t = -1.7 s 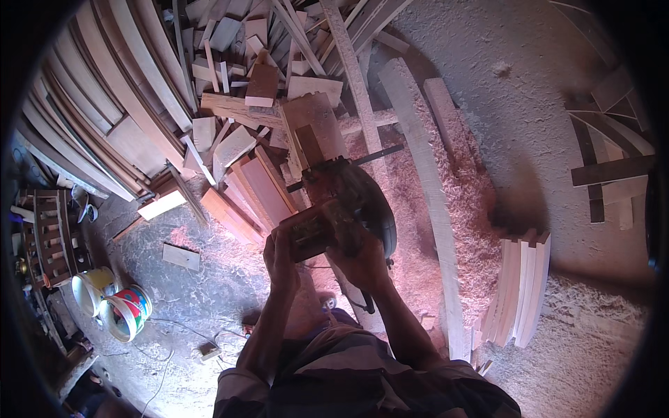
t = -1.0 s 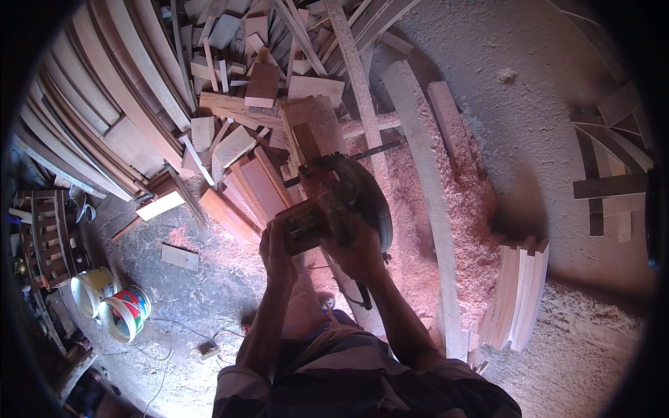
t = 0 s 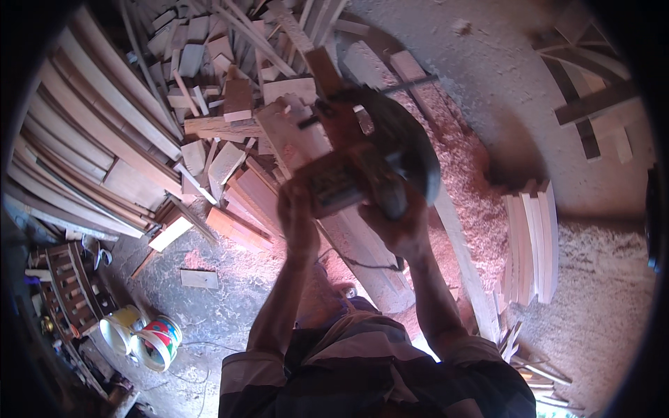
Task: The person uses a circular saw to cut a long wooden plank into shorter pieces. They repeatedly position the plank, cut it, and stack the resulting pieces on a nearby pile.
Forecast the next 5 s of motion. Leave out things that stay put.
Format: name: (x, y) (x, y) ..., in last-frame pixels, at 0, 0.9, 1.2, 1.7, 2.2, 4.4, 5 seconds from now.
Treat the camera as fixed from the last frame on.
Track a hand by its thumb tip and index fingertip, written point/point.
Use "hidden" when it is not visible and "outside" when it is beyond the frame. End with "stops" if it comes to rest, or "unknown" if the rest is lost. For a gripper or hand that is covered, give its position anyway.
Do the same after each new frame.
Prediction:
circular saw: (366, 157) (440, 342) stops
short curved wooden plank: (284, 141) (284, 141) (284, 141) (284, 141) (293, 194) (324, 204) (341, 205)
left hand: (297, 188)/(304, 178) (404, 347)/(415, 325) (400, 348)/(416, 329) (334, 225)/(316, 218) (352, 248)/(342, 233) (354, 220)/(327, 207) (368, 225)/(337, 211)
right hand: (365, 208)/(376, 177) (425, 354)/(438, 347) (418, 355)/(433, 348) (410, 352)/(426, 344) (409, 352)/(426, 343) (413, 355)/(430, 347) (420, 349)/(435, 343)

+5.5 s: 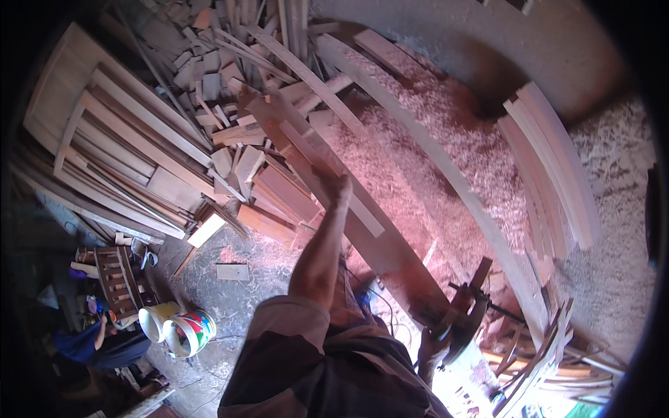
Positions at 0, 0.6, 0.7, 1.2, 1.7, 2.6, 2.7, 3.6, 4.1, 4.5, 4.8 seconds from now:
circular saw: (456, 319) (457, 313) (455, 307) (391, 277) (385, 268) (376, 257) (372, 253) (349, 221) (337, 208) (333, 200) (321, 189)
short curved wooden plank: (331, 178) (331, 177) (333, 181) (326, 179) (328, 180) (330, 176) (328, 174) (323, 173) (325, 176) (326, 174) (320, 166)
left hand: (342, 174)/(311, 166) (335, 174)/(311, 156) (333, 185)/(325, 157) (338, 231)/(358, 187) (343, 215)/(356, 190) (336, 207)/(352, 185) (332, 206)/(350, 185) (317, 189)/(331, 156) (309, 174)/(323, 152) (302, 165)/(314, 144) (297, 161)/(311, 141)
right hand: (426, 331)/(448, 323) (445, 332)/(456, 323) (441, 334)/(451, 323) (392, 321)/(396, 292) (383, 310)/(389, 279) (378, 295)/(381, 265) (372, 293)/(376, 260) (351, 262)/(352, 233) (338, 250)/(341, 222) (331, 242)/(335, 217) (318, 226)/(324, 201)

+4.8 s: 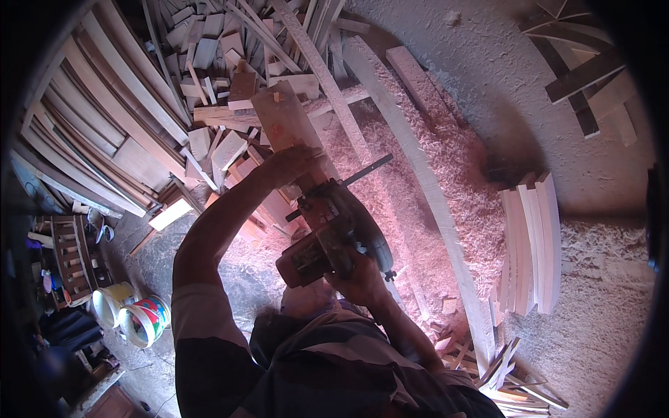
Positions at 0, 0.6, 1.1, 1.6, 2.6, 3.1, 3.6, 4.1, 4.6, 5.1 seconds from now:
circular saw: (334, 235) (323, 212) (310, 191) (305, 176) (276, 134) (303, 110) (439, 307) (424, 361) stops
short curved wooden plank: (311, 178) (297, 167) (297, 167) (297, 167) (297, 167) (297, 167) (297, 167) (297, 167) (297, 167) (309, 194)
left hand: (297, 179)/(319, 161) (257, 229)/(268, 231) (260, 222)/(272, 212) (251, 209)/(262, 199) (222, 161)/(235, 151) (234, 152)/(246, 131) (380, 311)/(396, 273) (380, 345)/(399, 330) (388, 317)/(405, 298) (346, 218)/(328, 204)
right hand: (328, 276)/(336, 248) (311, 252)/(321, 223) (299, 231)/(309, 205) (289, 214)/(302, 187) (255, 159)/(264, 138) (285, 158)/(297, 125) (420, 324)/(431, 314) (407, 365)/(419, 360) stops

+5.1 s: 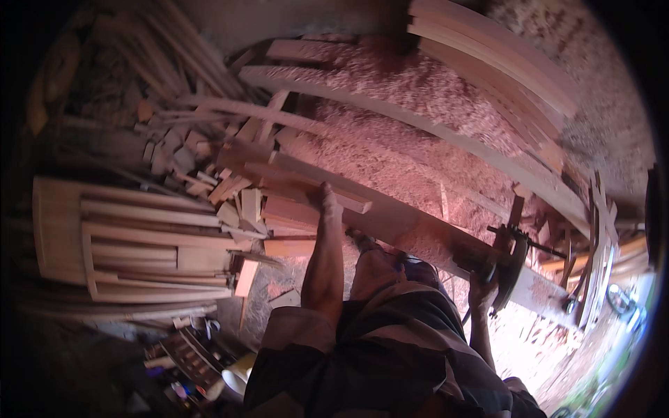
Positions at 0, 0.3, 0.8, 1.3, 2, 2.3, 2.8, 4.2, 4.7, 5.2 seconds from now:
circular saw: (500, 261) (501, 261) (500, 262) (499, 265) (507, 269) (500, 267) (499, 261) (500, 260) (500, 259) (421, 260)
short curved wooden plank: (308, 188) (316, 235) (290, 212) (280, 224) stops
short curved wooden plank: (491, 61) (491, 61) (491, 61) (491, 61) (486, 55) (423, 102) (346, 201) (321, 195) (317, 189) (305, 195)
left hand: (327, 183)/(312, 184) (318, 246)/(311, 233) (281, 218)/(265, 220) (432, 88)/(434, 94) (476, 42)/(469, 44) (418, 110)/(420, 104) (337, 206)/(335, 205) (335, 194)/(308, 195) (326, 186)/(299, 189) (327, 224)/(313, 189)
right hand: (473, 273)/(492, 261) (477, 271)/(496, 258) (477, 273)/(494, 262) (465, 271)/(483, 262) (468, 275)/(485, 259) (462, 275)/(480, 260) (468, 274)/(488, 263) (473, 272)/(492, 259) (491, 279)/(500, 264) (437, 302)/(435, 276)

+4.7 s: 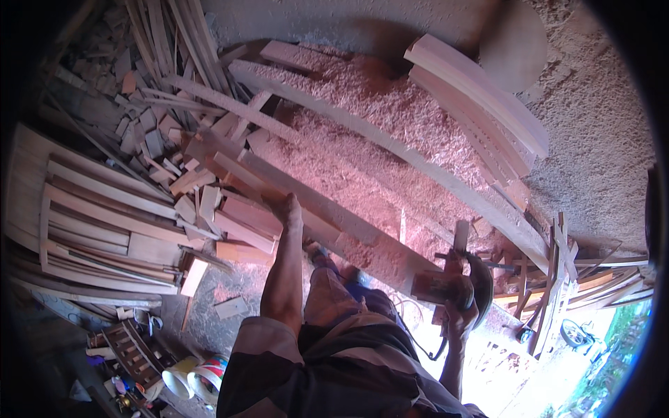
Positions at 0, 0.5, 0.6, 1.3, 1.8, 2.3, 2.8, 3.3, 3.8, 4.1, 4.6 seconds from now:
circular saw: (458, 284) (381, 276) (365, 276) (347, 270) (342, 263) (323, 251) (306, 238) (286, 226) (273, 218) (265, 211) (264, 205)
short curved wooden plank: (280, 195) (269, 198) (269, 198) (275, 192) (274, 191) (273, 189) (273, 190) (273, 189) (272, 186) (269, 183) (256, 173)
left hand: (290, 193)/(262, 192) (287, 230)/(278, 192) (295, 242)/(292, 199) (299, 228)/(304, 198) (293, 226)/(303, 198) (279, 215)/(289, 191) (267, 212)/(276, 182) (256, 203)/(263, 173) (244, 179)/(251, 170) (238, 178)/(245, 163) (239, 250)/(250, 247)
right hand: (447, 303)/(457, 288) (394, 319)/(393, 293) (381, 317)/(375, 290) (355, 307)/(351, 277) (356, 303)/(348, 274) (335, 289)/(332, 264) (317, 278)/(314, 252) (296, 266)/(292, 235) (281, 252)/(280, 224) (270, 245)/(272, 218) (258, 235)/(259, 210)

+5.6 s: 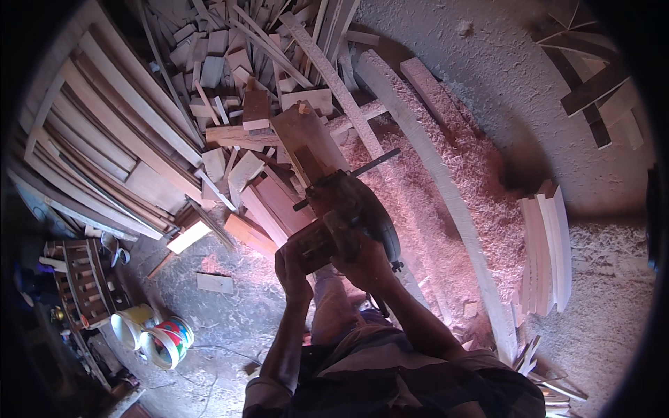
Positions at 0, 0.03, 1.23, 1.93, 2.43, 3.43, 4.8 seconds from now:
circular saw: (343, 219) (342, 218) (326, 189) (310, 160) (284, 115) (459, 348) (452, 363)
short curved wooden plank: (324, 178) (324, 178) (324, 178) (324, 178) (324, 178) (324, 178) (319, 230)
left hand: (285, 249)/(297, 242) (284, 248)/(295, 241) (266, 214)/(279, 207) (247, 187)/(259, 177) (220, 154)/(226, 142) (413, 352)/(434, 328) (349, 242)/(342, 236)
right hand: (333, 259)/(341, 233) (332, 258)/(341, 232) (312, 220)/(320, 194) (292, 188)/(296, 166) (279, 152)/(278, 122) (445, 366)/(454, 358) (427, 367)/(445, 361)

